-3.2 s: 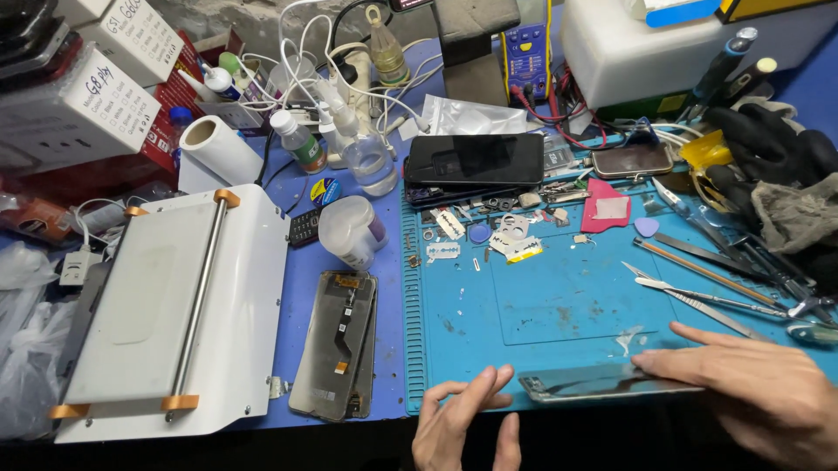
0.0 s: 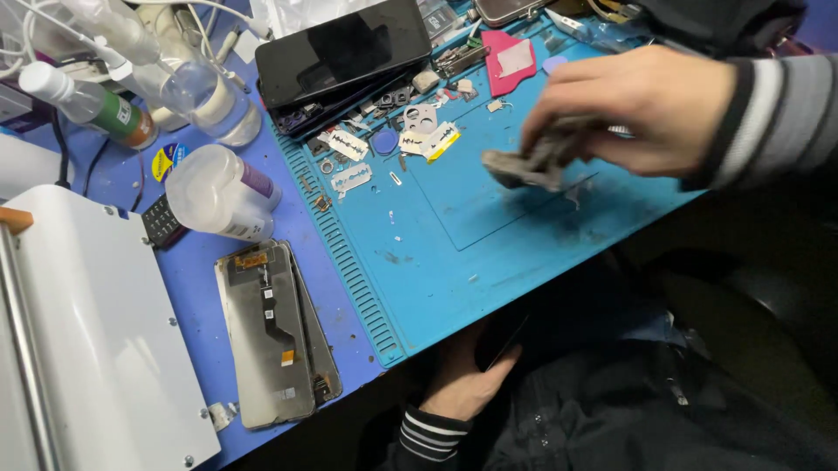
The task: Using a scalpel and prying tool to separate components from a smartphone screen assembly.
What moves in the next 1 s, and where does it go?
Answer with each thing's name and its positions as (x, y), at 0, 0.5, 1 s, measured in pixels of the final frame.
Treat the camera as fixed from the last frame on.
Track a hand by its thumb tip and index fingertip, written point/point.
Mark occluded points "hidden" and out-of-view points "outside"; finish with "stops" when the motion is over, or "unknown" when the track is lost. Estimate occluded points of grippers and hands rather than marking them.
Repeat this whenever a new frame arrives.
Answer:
dirty gray cloth rag: (540, 157) (622, 213) (675, 284)
right hand: (588, 146)/(538, 160) (651, 196)/(598, 212) (719, 270)/(675, 276)

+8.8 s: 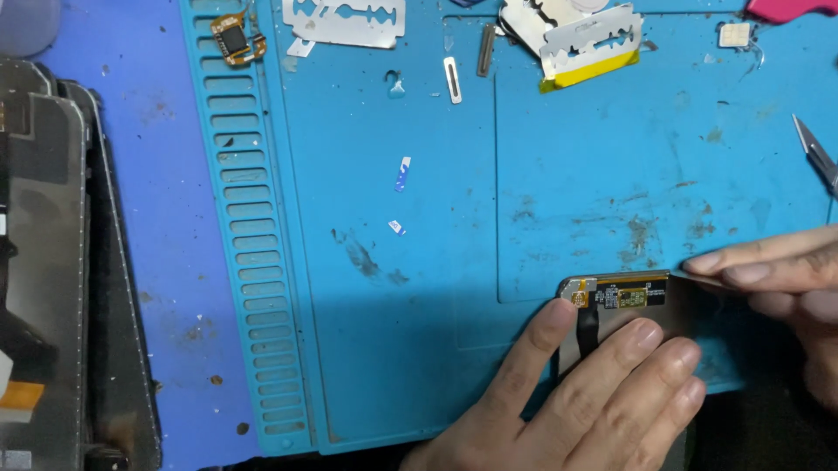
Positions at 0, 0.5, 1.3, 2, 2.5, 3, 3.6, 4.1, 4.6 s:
thin metal prying tool: (741, 289) (737, 292) (735, 284) (732, 282) (722, 277) (730, 276) (730, 276) (735, 266) (729, 267)
left hand: (676, 468)/(703, 381) (668, 443)/(692, 386) (673, 433)/(696, 383) (676, 430)/(703, 387) (679, 431)/(701, 389) (675, 440)/(701, 388) (675, 428)/(698, 384) stops
right hand: (815, 284)/(729, 281) (802, 297)/(724, 285) (792, 273)/(721, 275) (783, 287)/(707, 271) (763, 292)/(691, 263) (772, 280)/(702, 261) (792, 265)/(707, 265) (788, 262)/(720, 254) (783, 269)/(711, 256)

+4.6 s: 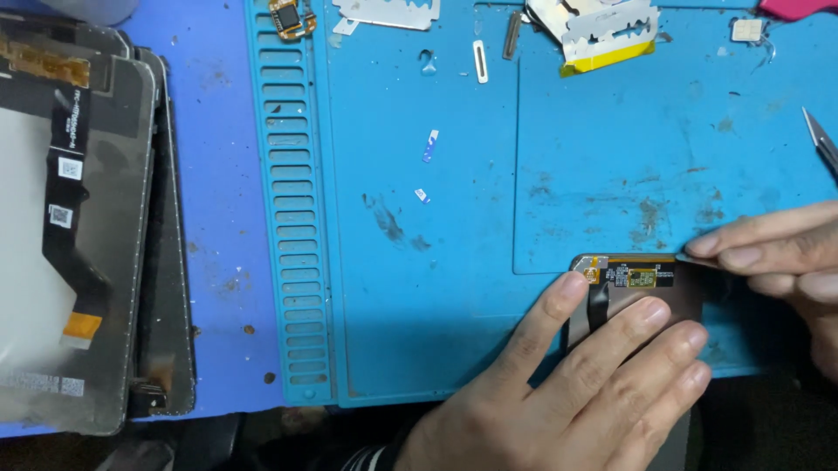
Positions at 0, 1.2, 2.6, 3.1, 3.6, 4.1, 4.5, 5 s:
thin metal prying tool: (746, 272) (741, 270) (730, 271) (729, 271) (730, 268) (721, 268) (748, 255) (717, 271)
right hand: (801, 275)/(728, 262) (795, 271)/(723, 265) (767, 274)/(703, 259) (743, 267)/(698, 259) (736, 256)/(700, 259) (748, 274)/(693, 258) (795, 243)/(738, 261) (747, 275)/(684, 260)

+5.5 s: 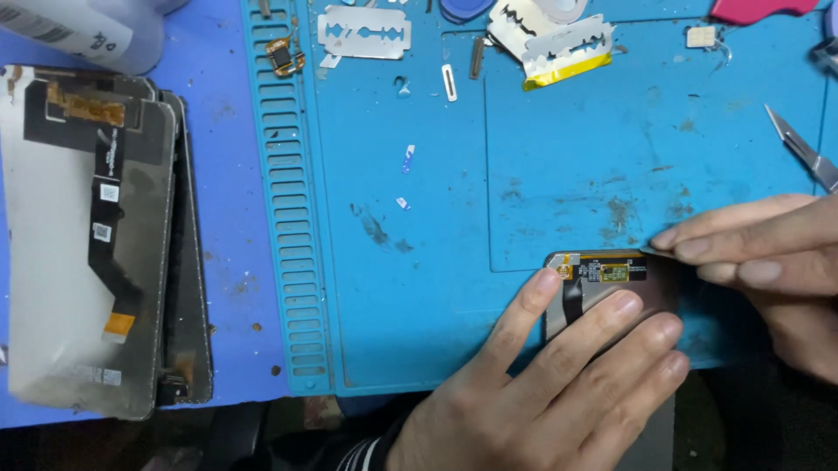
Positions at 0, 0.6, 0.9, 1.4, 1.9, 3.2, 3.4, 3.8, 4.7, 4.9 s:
thin metal prying tool: (710, 264) (719, 264) (725, 263) (728, 258) (728, 260) (692, 253) (699, 250) (724, 254) (685, 246) (682, 248)
left hand: (666, 395)/(684, 364) (668, 395)/(688, 362) (669, 400)/(689, 367) (662, 398)/(685, 360) (658, 400)/(682, 365) (631, 406)/(672, 368) (630, 413)/(671, 367) (637, 405)/(672, 367) (634, 400)/(662, 365) (623, 404)/(666, 365)
right hand: (739, 269)/(677, 254) (732, 255)/(688, 253) (735, 248)/(691, 255) (744, 248)/(714, 264) (757, 241)/(706, 255) (697, 256)/(659, 245) (718, 257)/(663, 245) (727, 252)/(679, 246) (684, 248)/(658, 243) (678, 246)/(653, 243)

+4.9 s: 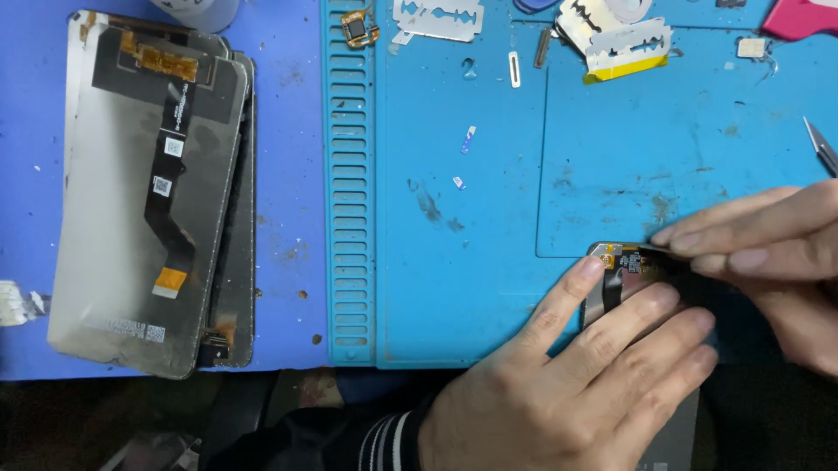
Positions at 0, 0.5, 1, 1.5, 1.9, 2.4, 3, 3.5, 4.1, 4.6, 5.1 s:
thin metal prying tool: (706, 256) (709, 260) (709, 255) (733, 262) (706, 260) (702, 263) (720, 264) (713, 262) (703, 259) (714, 257) (692, 257)
right hand: (703, 254)/(677, 251) (709, 258)/(675, 250) (722, 256)/(676, 250) (745, 262)/(700, 251) (712, 254)/(680, 256) (712, 267)/(670, 252) (729, 261)/(687, 249) (740, 266)/(683, 250) (726, 276)/(705, 272) (743, 290)/(728, 267) (718, 262)/(659, 251)

